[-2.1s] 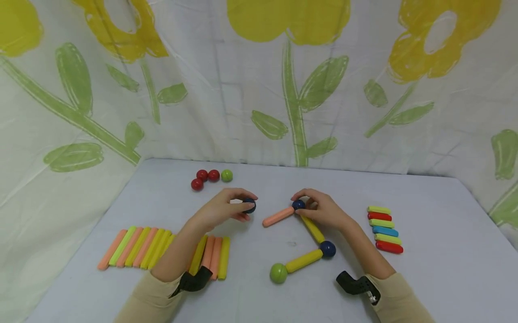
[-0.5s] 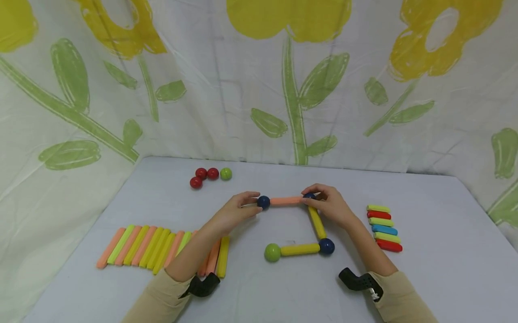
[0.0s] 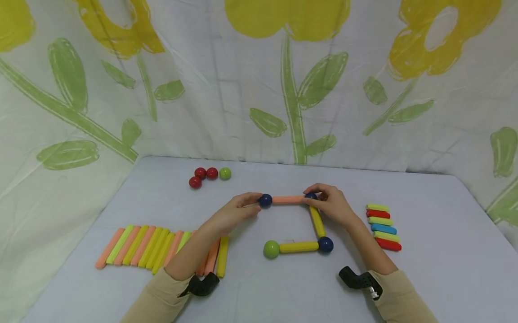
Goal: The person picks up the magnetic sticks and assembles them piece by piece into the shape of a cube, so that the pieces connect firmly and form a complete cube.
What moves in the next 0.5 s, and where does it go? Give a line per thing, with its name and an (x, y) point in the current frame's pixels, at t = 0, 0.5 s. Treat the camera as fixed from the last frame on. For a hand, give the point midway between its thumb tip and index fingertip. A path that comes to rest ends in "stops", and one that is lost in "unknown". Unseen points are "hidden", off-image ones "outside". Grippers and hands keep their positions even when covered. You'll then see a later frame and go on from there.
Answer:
left hand: (257, 202) (246, 196)

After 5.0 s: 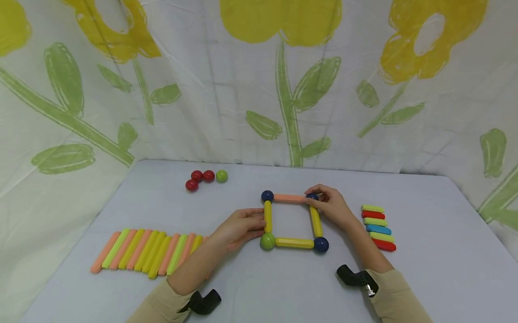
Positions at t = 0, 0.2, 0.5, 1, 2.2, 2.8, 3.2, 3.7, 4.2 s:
long pink magnetic stick: hidden hidden hidden (208, 261) (220, 261) (224, 260) (225, 261) (235, 257) (260, 227)
left hand: (262, 217) (261, 216) (256, 214) (221, 221) (227, 247) (233, 254) (235, 256) (244, 242) (260, 211)
right hand: (302, 198) (303, 198) (303, 198) (302, 198) (304, 197) (306, 194) (306, 194) (307, 193) (330, 188)

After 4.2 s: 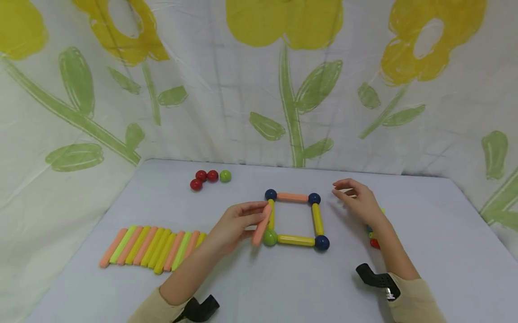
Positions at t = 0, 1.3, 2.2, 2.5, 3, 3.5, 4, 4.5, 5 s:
long pink magnetic stick: (262, 225) (276, 209) (282, 214) (283, 215) (285, 217) (288, 218) stops
short lime magnetic stick: hidden (372, 209) (373, 210) (371, 198) (331, 195) (312, 200) (309, 201) (309, 203) (307, 205)
left hand: (263, 210) (277, 197) (283, 204) (284, 205) (288, 210) (291, 213) (291, 215) stops
right hand: (332, 188) (366, 205) (366, 208) (362, 196) (325, 195) (308, 198) (308, 195) (312, 194) (313, 194)

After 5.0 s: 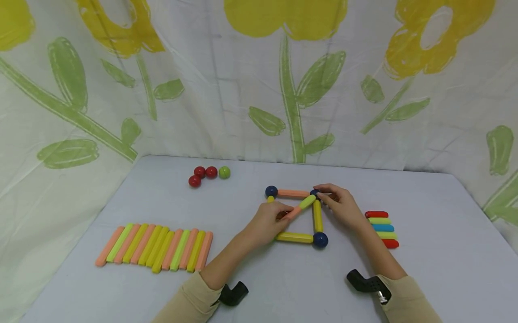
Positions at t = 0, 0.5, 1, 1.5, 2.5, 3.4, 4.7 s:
long pink magnetic stick: (205, 250) (205, 250) (205, 250) (205, 250) (215, 256) (231, 235) (269, 180)
left hand: (290, 215) (290, 216) (289, 215) (265, 214) (228, 243) (235, 222) (267, 174)

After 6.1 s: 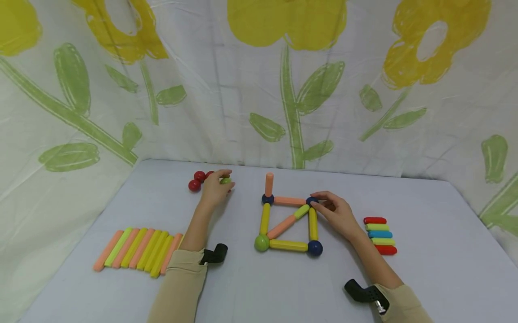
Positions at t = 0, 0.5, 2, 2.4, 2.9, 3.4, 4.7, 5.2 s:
green magnetic ball: (226, 181) (234, 184) (269, 166) stops
long yellow magnetic stick: (197, 247) (197, 247) (197, 247) (197, 247) (197, 247) (197, 247) (220, 265) (233, 253)
left hand: (229, 178) (235, 182) (269, 166) (269, 164) (257, 162) (216, 190) (227, 264) (238, 241)

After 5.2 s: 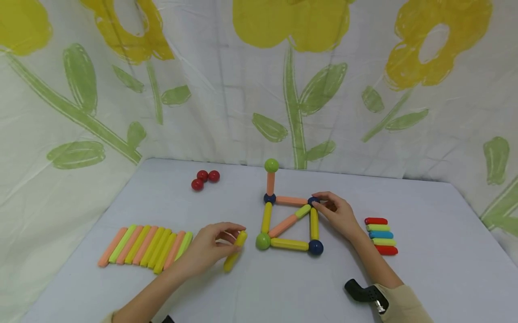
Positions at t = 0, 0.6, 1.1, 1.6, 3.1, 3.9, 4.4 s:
long yellow magnetic stick: (236, 251) (263, 224) stops
red magnetic ball: (197, 185) (197, 185) (197, 185) hidden (200, 172) (247, 181) (263, 203)
left hand: (240, 240) (262, 218) (260, 218) (215, 174) (202, 170) (245, 178) (262, 203)

